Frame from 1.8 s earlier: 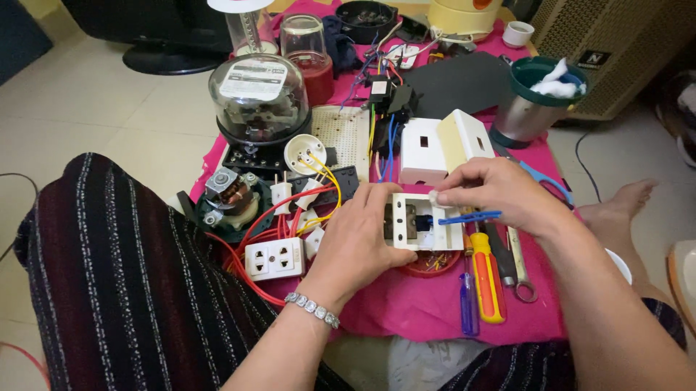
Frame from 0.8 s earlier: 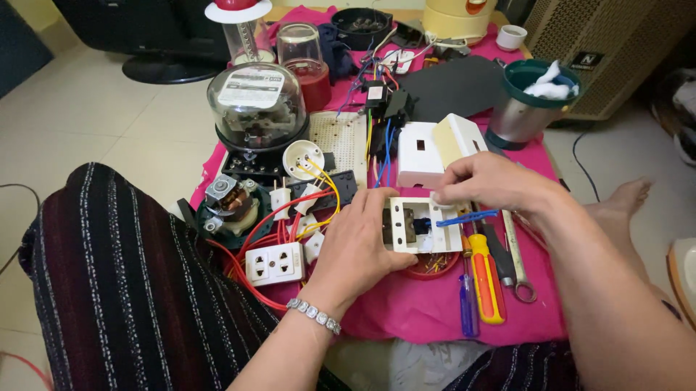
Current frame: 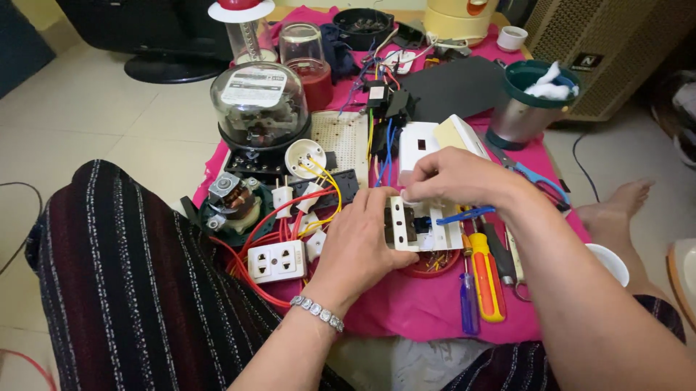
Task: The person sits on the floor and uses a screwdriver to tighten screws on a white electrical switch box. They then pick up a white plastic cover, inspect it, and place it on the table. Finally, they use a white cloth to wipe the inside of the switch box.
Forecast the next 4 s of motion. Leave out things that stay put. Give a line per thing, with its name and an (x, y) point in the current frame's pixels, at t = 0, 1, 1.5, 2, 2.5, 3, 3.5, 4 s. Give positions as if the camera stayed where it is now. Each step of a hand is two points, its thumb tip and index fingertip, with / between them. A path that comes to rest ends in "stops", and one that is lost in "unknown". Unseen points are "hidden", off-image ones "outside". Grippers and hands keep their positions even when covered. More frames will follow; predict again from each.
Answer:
white switch box with blue wires: (425, 224) (419, 217) (419, 216) (414, 206) (414, 205) (413, 201) (408, 201) (408, 198)
small white cloth wad: (407, 197) (455, 230) (439, 244) (457, 222) (411, 233) (401, 229) (408, 211) (408, 209)
left hand: (415, 260)/(396, 196) (414, 249)/(381, 197) (416, 245)/(380, 199) (425, 226)/(372, 188) (395, 182)/(374, 198) (387, 180)/(370, 200) (391, 181)/(372, 199) (391, 181)/(372, 193)
right hand: (412, 200)/(416, 198) (446, 224)/(450, 217) (434, 237)/(437, 229) (458, 208)/(464, 198) (408, 224)/(408, 209) (400, 231)/(398, 213) (413, 216)/(409, 201) (407, 216)/(401, 192)

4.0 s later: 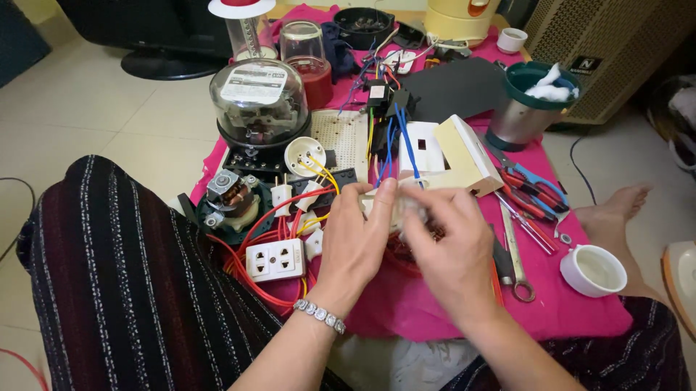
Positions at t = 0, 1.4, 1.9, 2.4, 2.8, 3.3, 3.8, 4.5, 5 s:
white switch box with blue wires: (407, 198) (402, 181) (402, 181) (403, 182) (403, 183) (405, 181) (403, 182) (395, 180) (408, 183)
small white cloth wad: (407, 209) (411, 197) (414, 204) (414, 200) (429, 199) (417, 215) (414, 199) (424, 198) (407, 195)
left hand: (390, 180)/(370, 192) (422, 206)/(360, 158) (422, 204)/(362, 157) (424, 203)/(365, 158) (426, 202)/(367, 158) (423, 199)/(367, 157) (425, 206)/(370, 156) (378, 176)/(351, 168) (388, 191)/(387, 190)
right hand: (406, 216)/(400, 192) (420, 200)/(412, 187) (418, 204)/(406, 189) (423, 201)/(413, 189) (435, 195)/(430, 179) (419, 208)/(405, 188) (423, 206)/(410, 190) (428, 201)/(425, 177) (415, 210)/(410, 185)

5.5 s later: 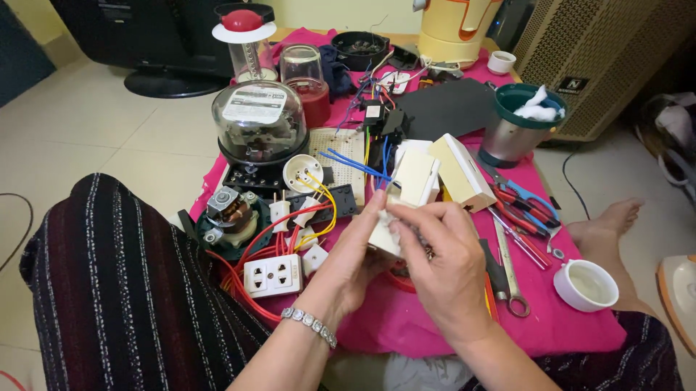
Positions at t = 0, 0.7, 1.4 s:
white switch box with blue wires: (403, 202) (386, 206) (378, 215)
small white cloth wad: (393, 225) (407, 222) (377, 257)
left hand: (376, 197)/(403, 207) (376, 195)/(365, 198) (361, 194)/(372, 204)
right hand: (398, 230)/(394, 209) (400, 231)/(402, 205) (383, 267)/(376, 254)

